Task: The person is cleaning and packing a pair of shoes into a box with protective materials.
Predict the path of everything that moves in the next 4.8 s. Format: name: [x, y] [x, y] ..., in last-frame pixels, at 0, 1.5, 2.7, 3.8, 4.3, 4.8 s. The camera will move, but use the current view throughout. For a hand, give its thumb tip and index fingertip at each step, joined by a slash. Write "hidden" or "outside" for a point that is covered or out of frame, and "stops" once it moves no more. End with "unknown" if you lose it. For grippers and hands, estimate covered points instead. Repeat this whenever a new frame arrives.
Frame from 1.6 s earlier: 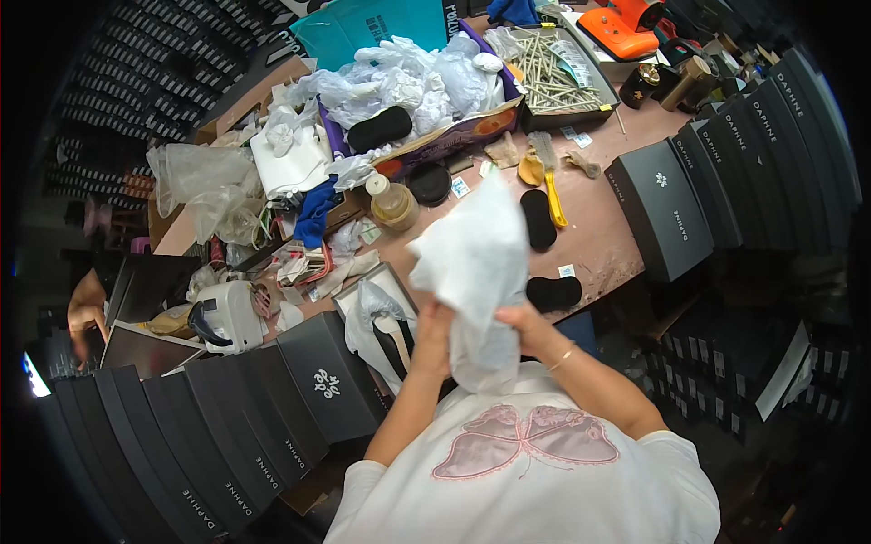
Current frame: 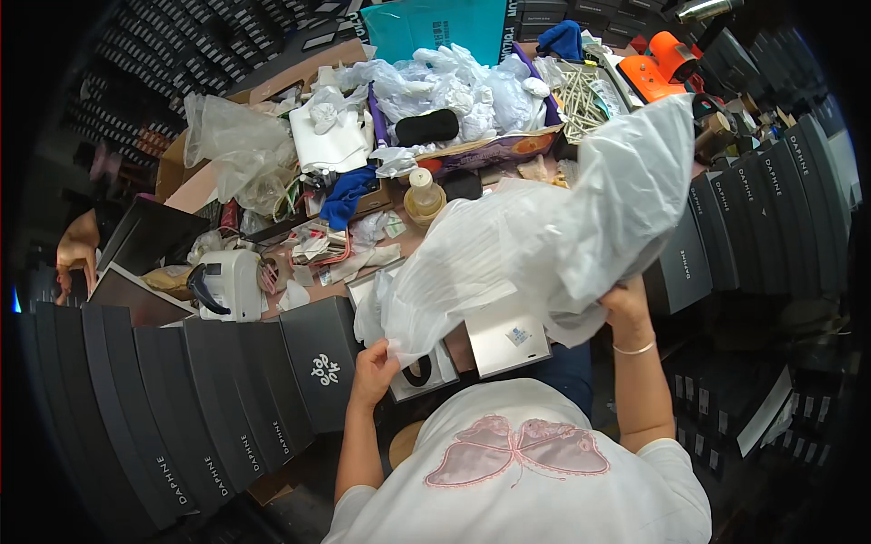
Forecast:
shoe wrapped in white bag: [619, 218] [479, 282] [488, 282] [470, 322] stops
black shoe: [412, 362] [412, 362] hidden [509, 314] [515, 348] [497, 358]
white shoe dust bag: [369, 317] [369, 317] [369, 317] [369, 317] [394, 337] [390, 343]
ribbed white packing sheet: [470, 265] [484, 315] [534, 276] stops
left hand: [397, 358]/[402, 346] [420, 297]/[420, 294] [508, 330]/[501, 282] [423, 366]/[420, 348] [425, 387]/[422, 384] [403, 354]/[401, 352]
right hand: [591, 285]/[593, 238] [487, 322]/[497, 294] [561, 262]/[570, 244] [535, 359]/[536, 315] [551, 396]/[537, 366] [562, 388]/[527, 363]

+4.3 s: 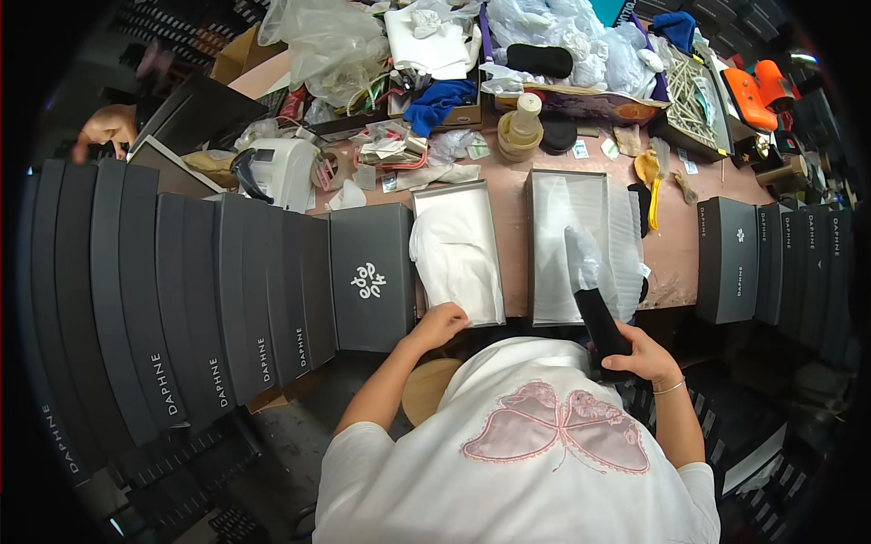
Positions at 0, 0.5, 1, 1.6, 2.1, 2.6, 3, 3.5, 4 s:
black shoe: [595, 302] [589, 302] [544, 291] [550, 273] [574, 239] [580, 243] [499, 242] [573, 234] [585, 246]
white shoe dust bag: [457, 261] [453, 266] [505, 236] [500, 215] [575, 229] [584, 230] [504, 250] [574, 231] [582, 245]
ribbed white packing sheet: [599, 238] [599, 238] [599, 238] [599, 238] [599, 238] [599, 238] [599, 238] [599, 238] [623, 254]
left hand: [466, 324]/[463, 320] [455, 283]/[454, 280] [466, 306]/[464, 295] [497, 225]/[501, 205] [575, 321]/[610, 300] [542, 351]/[554, 309] [465, 296]/[440, 230] [581, 261]/[573, 239] [526, 244]/[521, 234]
right hand: [604, 365]/[595, 330] [627, 359]/[594, 323] [551, 298]/[531, 285] [610, 287]/[556, 280] [567, 266]/[553, 244] [556, 267]/[557, 237] [580, 313]/[560, 300] [565, 285]/[590, 262] [634, 286]/[641, 276]

